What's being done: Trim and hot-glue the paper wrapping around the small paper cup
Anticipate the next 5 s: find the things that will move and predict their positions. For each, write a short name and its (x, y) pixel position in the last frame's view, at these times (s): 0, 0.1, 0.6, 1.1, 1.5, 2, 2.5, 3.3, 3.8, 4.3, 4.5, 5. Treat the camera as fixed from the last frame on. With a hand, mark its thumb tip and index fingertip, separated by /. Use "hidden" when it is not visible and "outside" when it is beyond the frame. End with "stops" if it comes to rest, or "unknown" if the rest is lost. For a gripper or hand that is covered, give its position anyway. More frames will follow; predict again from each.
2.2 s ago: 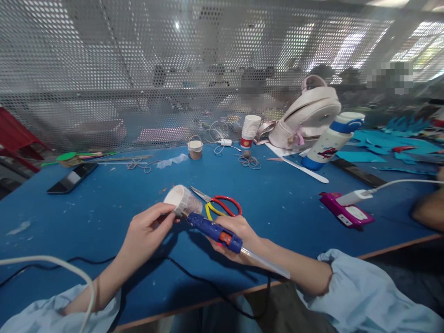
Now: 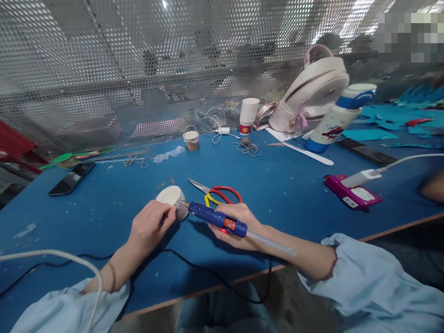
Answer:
small paper cup with twine and lace wrapping: (173, 202) (173, 203) (170, 202) (173, 202) (171, 200) (178, 196) (180, 196) (180, 197) (180, 198) (179, 198) (178, 199) (169, 202)
blue hot glue gun: (218, 219) (218, 219) (215, 215) (215, 215) (214, 212) (208, 216) (208, 215) (208, 224) (209, 222) (211, 223) stops
left hand: (174, 209)/(174, 213) (176, 211)/(174, 216) (176, 216)/(176, 213) (177, 221)/(179, 211) (172, 212)/(175, 213) (164, 204)/(170, 205) (169, 205)/(177, 209) (170, 207)/(178, 210) (170, 208)/(179, 212) (170, 207)/(176, 212) (170, 207)/(175, 213) (168, 210)/(168, 216)

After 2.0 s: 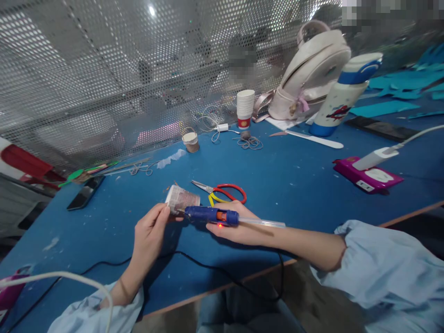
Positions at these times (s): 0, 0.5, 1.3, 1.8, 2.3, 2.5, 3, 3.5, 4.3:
small paper cup with twine and lace wrapping: (182, 200) (183, 199) (183, 200) (183, 201) (183, 202) (182, 202) (174, 206) stops
left hand: (168, 209)/(175, 209) (173, 209)/(182, 212) (174, 212)/(183, 213) (175, 211)/(184, 215) (174, 211)/(181, 216) (174, 211)/(180, 217) (173, 214)/(175, 220) (179, 214)/(178, 221) (174, 217)/(175, 210)

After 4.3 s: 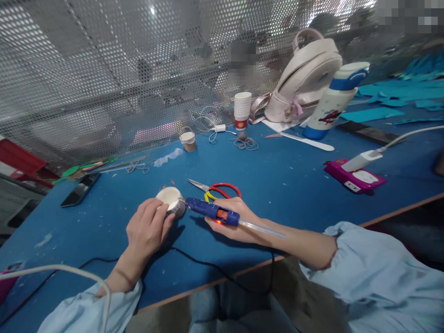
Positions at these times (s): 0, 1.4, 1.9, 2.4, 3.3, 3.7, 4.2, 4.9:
left hand: (170, 214)/(171, 207) (161, 211)/(164, 209) (174, 207)/(173, 203) (174, 207)/(173, 210) (144, 211)/(151, 208) (149, 208)/(149, 207) (172, 208)/(169, 213) (173, 205)/(171, 208)

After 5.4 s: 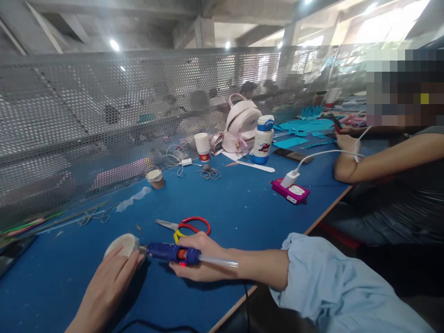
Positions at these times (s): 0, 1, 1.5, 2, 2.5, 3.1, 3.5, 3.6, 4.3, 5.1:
blue hot glue gun: (173, 253) (177, 250) (177, 250) (176, 249) (176, 251) (175, 250) (177, 248) (178, 247) (187, 235) (193, 223)
left hand: (133, 264)/(143, 255) (141, 268)/(145, 254) (142, 271)/(146, 258) (110, 265)/(113, 256) (131, 256)/(127, 258) (140, 258)/(130, 252) (52, 269)/(65, 285) (55, 265)/(61, 286) (58, 269)/(74, 259) outside
right hand: (170, 268)/(181, 264) (173, 262)/(180, 262) (173, 262)/(178, 262) (172, 262)/(178, 262) (171, 264)/(178, 262) (171, 263)/(177, 262) (172, 261)/(176, 260) (173, 259)/(176, 259) (178, 249)/(180, 248) (181, 239)/(194, 240)

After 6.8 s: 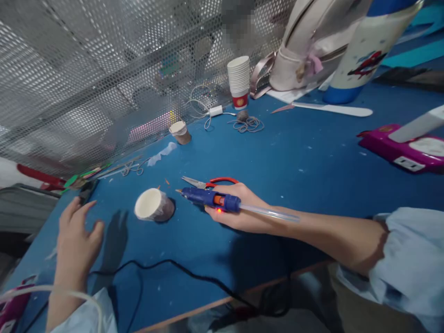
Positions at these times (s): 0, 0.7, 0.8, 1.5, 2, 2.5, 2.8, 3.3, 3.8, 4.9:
small paper cup with twine and lace wrapping: (154, 205) (153, 199) (154, 200) (158, 204) (163, 206) (165, 202) (171, 202) (169, 204) stops
blue hot glue gun: (211, 199) (210, 195) (211, 195) (205, 204) (202, 219) (201, 224) (200, 221) (199, 222) (199, 224) (199, 229)
left hand: (101, 217)/(101, 203) (152, 213)/(154, 200) (149, 216)/(154, 198) (146, 215)/(151, 211) (149, 215)/(155, 215) (152, 213)/(158, 212) (157, 213)/(165, 210) (157, 214)/(165, 210) (158, 214)/(166, 211) (159, 216)/(167, 214)
right hand: (207, 208)/(209, 211) (206, 207)/(203, 205) (205, 207)/(202, 203) (198, 216)/(212, 219) (197, 231)/(204, 231) (195, 236)/(200, 234) (195, 231)/(204, 232) (194, 232)/(206, 233) (195, 235)/(206, 235) (199, 241)/(203, 238)

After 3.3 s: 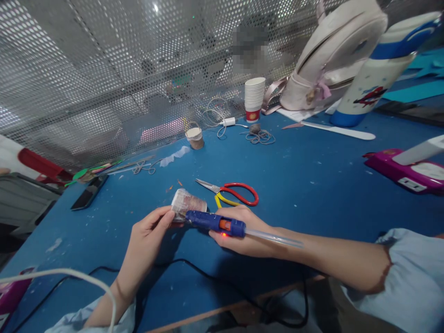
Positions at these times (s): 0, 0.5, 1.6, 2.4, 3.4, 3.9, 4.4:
small paper cup with twine and lace wrapping: (188, 203) (187, 204) (188, 206) (186, 208) (179, 210) stops
left hand: (175, 212)/(179, 210) (176, 212)/(180, 210) (177, 214)/(181, 214) (172, 213)/(176, 214) (172, 223)/(171, 215) (175, 219)/(175, 221) (181, 223)/(178, 223)
right hand: (211, 233)/(222, 234) (211, 236)/(221, 237) (214, 242)/(217, 240) (216, 235)/(224, 237) stops

